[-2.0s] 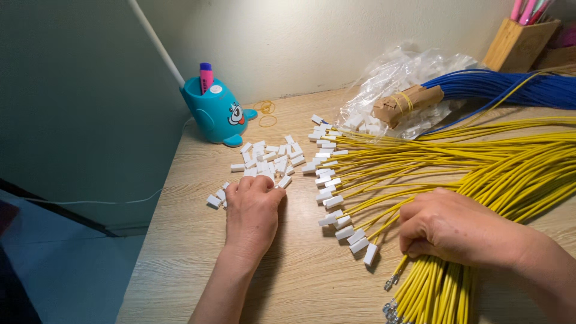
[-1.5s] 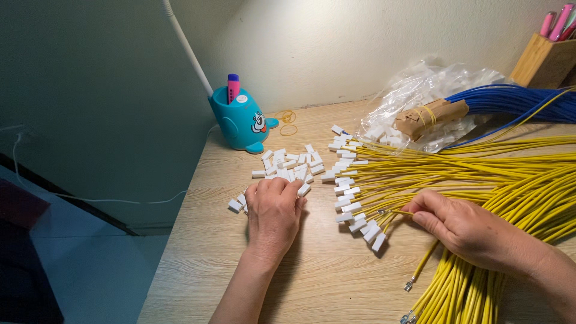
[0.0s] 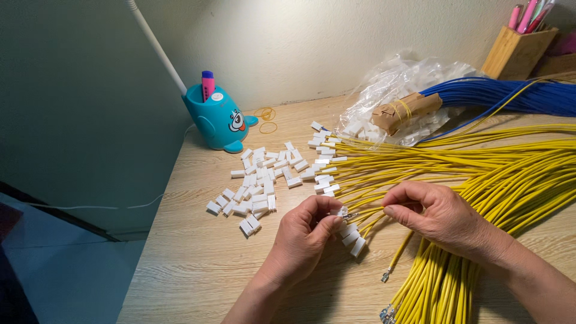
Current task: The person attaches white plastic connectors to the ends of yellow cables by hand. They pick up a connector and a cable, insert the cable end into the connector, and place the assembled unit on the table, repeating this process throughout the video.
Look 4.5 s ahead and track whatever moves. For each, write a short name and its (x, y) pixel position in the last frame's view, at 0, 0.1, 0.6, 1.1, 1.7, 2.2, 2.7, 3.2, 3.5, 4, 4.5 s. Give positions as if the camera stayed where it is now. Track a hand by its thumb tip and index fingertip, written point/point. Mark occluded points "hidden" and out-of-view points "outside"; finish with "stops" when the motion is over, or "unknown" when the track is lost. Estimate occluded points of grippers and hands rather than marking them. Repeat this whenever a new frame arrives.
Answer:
white plastic connector: (342, 212) (342, 213) (341, 211) (343, 215) (353, 220) (354, 218) (356, 220) (339, 206) (332, 209) (332, 209) hidden
yellow cable with metal terminal: (371, 210) (371, 208) (369, 209) (368, 213) (365, 220) (364, 219) (363, 222) (355, 209) (354, 207) hidden hidden
yellow cable with metal terminal: (399, 255) (399, 255) (399, 255) (399, 255) (399, 255) (399, 255) (399, 255) (399, 255) (391, 259) (384, 221) (378, 202)
left hand: (339, 218)/(341, 209) (339, 219)/(341, 211) (339, 217)/(342, 209) (340, 218)/(343, 210) (351, 224)/(354, 215) (351, 220)/(352, 215) (352, 223)/(355, 218) (331, 210)/(334, 209) (279, 203)/(276, 191) (277, 208)/(266, 208) (285, 207)/(285, 215)
right hand: (387, 210)/(383, 207) (388, 209)/(381, 205) (386, 210)/(381, 208) (386, 213)/(377, 209) (374, 220)/(372, 217) (372, 220)/(372, 220) (370, 223)/(368, 223) (371, 234)/(363, 207) (398, 250)/(399, 253) (390, 222)/(393, 226) (381, 206)/(383, 210)

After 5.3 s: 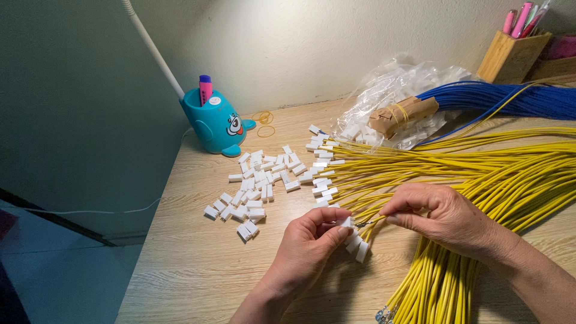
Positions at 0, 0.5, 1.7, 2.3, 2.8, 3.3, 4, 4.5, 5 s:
yellow cable with metal terminal: (378, 219) (376, 217) (372, 215) (369, 217) (367, 221) (361, 222) (361, 222) hidden hidden
yellow cable with metal terminal: hidden hidden hidden hidden hidden hidden (398, 298) (383, 258) (377, 228)
left hand: (349, 231)/(351, 215) (348, 232)/(345, 214) (352, 224)/(352, 210) (354, 222)/(354, 211) (356, 225)/(357, 214) (322, 220)/(312, 180) (266, 215)/(267, 208) (339, 229)/(332, 216) (339, 223)/(335, 203)
right hand: (388, 221)/(382, 218) (388, 217)/(383, 216) (385, 217)/(377, 213) (374, 219)/(377, 221) (371, 223)/(370, 224) (374, 233)/(367, 210) (404, 304)/(404, 291) (393, 255)/(402, 261) (388, 232)/(390, 237)

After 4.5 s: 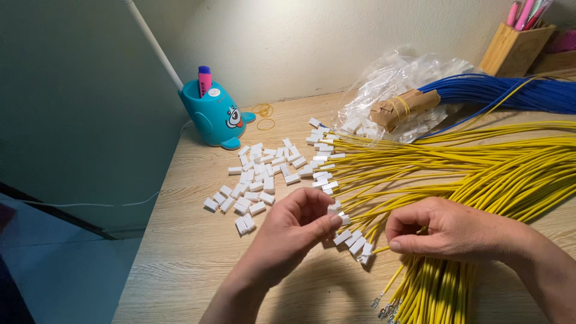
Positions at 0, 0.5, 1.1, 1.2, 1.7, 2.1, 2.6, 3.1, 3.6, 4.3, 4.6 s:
white plastic connector: (334, 208) (332, 209) (335, 212) (334, 211) (339, 212) (343, 214) (345, 214) (350, 217) (331, 219) stops
yellow cable with metal terminal: (383, 249) (377, 220) (374, 216) (373, 215) (374, 214) (375, 216) (366, 218) (366, 219) (357, 216) hidden hidden
yellow cable with metal terminal: hidden hidden hidden hidden hidden hidden hidden hidden hidden (382, 271) (373, 248)
left hand: (339, 219)/(333, 207) (339, 215)/(335, 195) (331, 206)/(329, 201) (333, 210)/(332, 203) (340, 215)/(332, 208) (342, 218)/(337, 210) (349, 221)/(344, 205) (355, 224)/(349, 207) (308, 209)/(305, 198) (256, 226)/(259, 225) (257, 225)/(260, 228)
right hand: (392, 247)/(401, 252) (388, 224)/(390, 228) (385, 219)/(386, 225) (386, 219)/(388, 225) (388, 218)/(393, 222) (388, 218)/(395, 222) (375, 221)/(378, 225) (373, 223)/(372, 224) (400, 277)/(409, 277) (386, 265)/(393, 264) (386, 241)/(388, 243)

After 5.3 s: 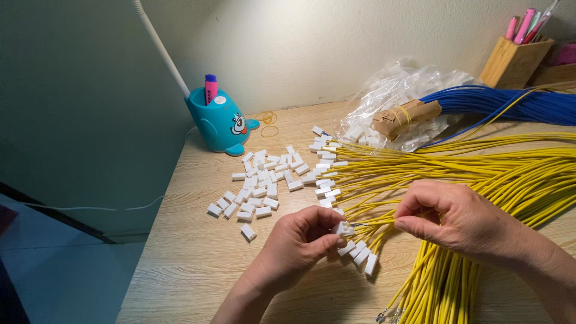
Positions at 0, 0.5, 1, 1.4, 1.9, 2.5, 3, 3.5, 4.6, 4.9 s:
yellow cable with metal terminal: (381, 222) (381, 219) (379, 223) (379, 226) (379, 230) (374, 224) (374, 226) (370, 224) (357, 222) hidden
yellow cable with metal terminal: hidden hidden hidden hidden hidden hidden hidden hidden (387, 291) (368, 246)
left hand: (343, 241)/(344, 223) (339, 226)/(351, 224) (332, 222)/(349, 218) (332, 222)/(343, 222) (335, 223)/(345, 222) (333, 216)/(347, 218) (349, 234)/(354, 219) (354, 232)/(358, 217) (244, 230)/(251, 222) (245, 239)/(255, 235)
right hand: (398, 224)/(403, 225) (398, 220)/(403, 222) (396, 224)/(399, 224) (395, 227)/(399, 226) (392, 231)/(396, 230) (388, 228)/(388, 225) (389, 227)/(390, 227) (381, 225)/(381, 223) (396, 283)/(407, 281) (386, 248)/(376, 243)

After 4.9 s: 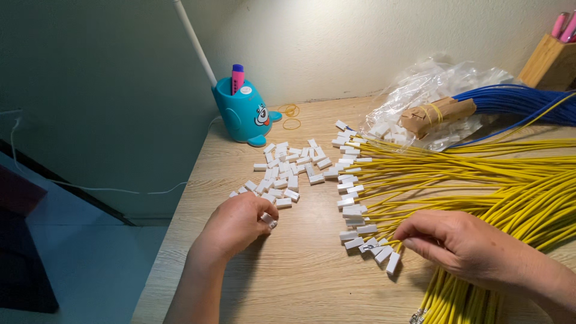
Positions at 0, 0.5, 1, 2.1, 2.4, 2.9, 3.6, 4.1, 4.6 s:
white plastic connector: (269, 221) (366, 230) (361, 222) (369, 221) (374, 225) (356, 220) (351, 224) (351, 224) hidden
yellow cable with metal terminal: (389, 243) (386, 221) (401, 218) (390, 224) (389, 227) (381, 221) hidden hidden hidden
bundle of yellow cables with bare terminals: (518, 207) (518, 207) (518, 207) (518, 207) (518, 207) (518, 207) (518, 207) (518, 207) (563, 180)
left hand: (266, 226)/(275, 224) (365, 242)/(366, 231) (359, 230)/(361, 219) (368, 227)/(370, 214) (373, 229)/(376, 222) (348, 219)/(348, 201) (276, 203)/(276, 207) (308, 204)/(300, 202) (397, 281)/(399, 278)
right hand: (408, 246)/(398, 241) (397, 223)/(394, 227) (418, 219)/(412, 215) (400, 225)/(402, 223) (394, 232)/(400, 232) (415, 280)/(419, 273) (437, 292)/(439, 288) (418, 308)/(436, 297) (524, 234)/(479, 215)

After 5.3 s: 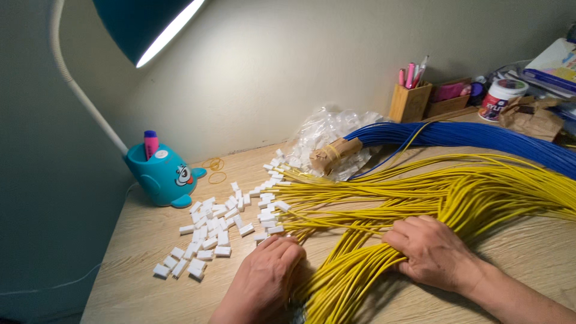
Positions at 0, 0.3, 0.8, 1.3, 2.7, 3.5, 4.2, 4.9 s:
white plastic connector: hidden hidden (279, 237) (270, 236) (283, 241) (289, 249) (282, 246) (288, 251)
yellow cable with metal terminal: hidden hidden (308, 269) (298, 269) (304, 236) (302, 240) (305, 236) (306, 249)
bundle of yellow cables with bare terminals: (450, 216) (435, 226) (407, 232) stops
bunch of yellow cables with white connectors: (351, 198) (337, 201) (330, 200) stops
left hand: (298, 267)/(298, 264) (286, 247)/(282, 250) (278, 242)/(279, 238) (272, 240)/(272, 235) (275, 243)/(282, 236) (286, 255)/(288, 236) (283, 252)/(282, 228) (281, 249)/(288, 240)
right hand: (380, 271)/(391, 246) (387, 267)/(388, 240) (364, 293)/(341, 252) (312, 270)/(315, 269) (319, 234)/(318, 235) (316, 241)/(317, 242) (320, 236)/(320, 235) (318, 245)/(319, 246)

